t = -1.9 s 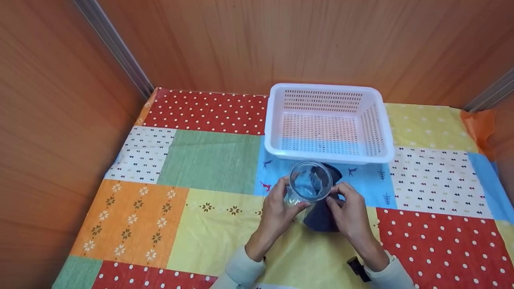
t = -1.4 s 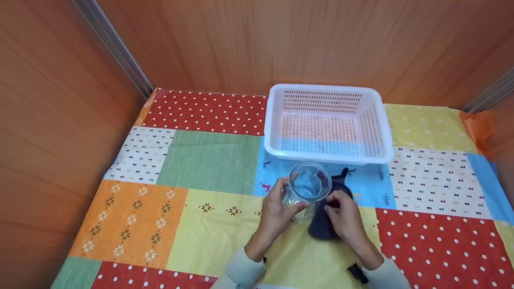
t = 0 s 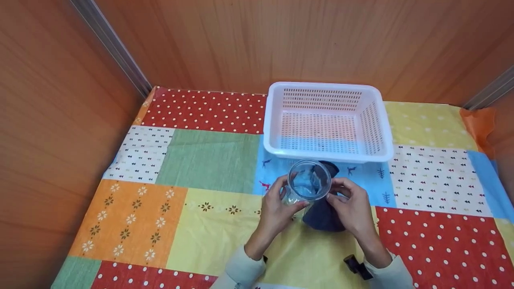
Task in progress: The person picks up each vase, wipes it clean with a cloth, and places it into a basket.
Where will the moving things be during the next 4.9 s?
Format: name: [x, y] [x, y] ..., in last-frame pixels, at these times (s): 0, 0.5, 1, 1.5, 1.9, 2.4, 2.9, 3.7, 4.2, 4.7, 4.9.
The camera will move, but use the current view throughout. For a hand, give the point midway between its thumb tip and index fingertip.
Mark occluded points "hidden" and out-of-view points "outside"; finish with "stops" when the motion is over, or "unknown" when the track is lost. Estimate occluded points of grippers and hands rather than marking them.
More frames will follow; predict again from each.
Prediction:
right hand: [323, 190] [322, 195] [322, 203] [322, 190] [322, 196] [322, 201] [322, 190] [318, 201] [318, 202] [319, 205] [320, 196]

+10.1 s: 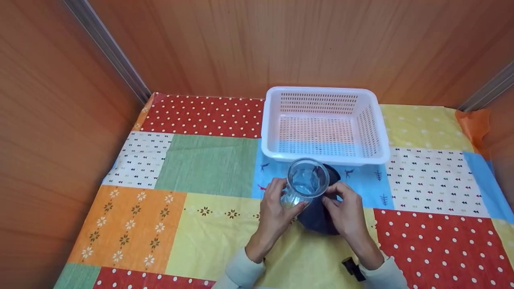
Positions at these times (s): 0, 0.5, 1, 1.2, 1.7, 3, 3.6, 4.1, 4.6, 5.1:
dark navy cloth: [320, 204] [325, 208] [320, 203] [320, 203] [324, 208] [332, 211] [343, 221] [356, 258] [335, 245] [333, 253]
right hand: [319, 197] [320, 207] [319, 194] [319, 195] [321, 205] [315, 184] [348, 208] [339, 232] [320, 218] [325, 228]

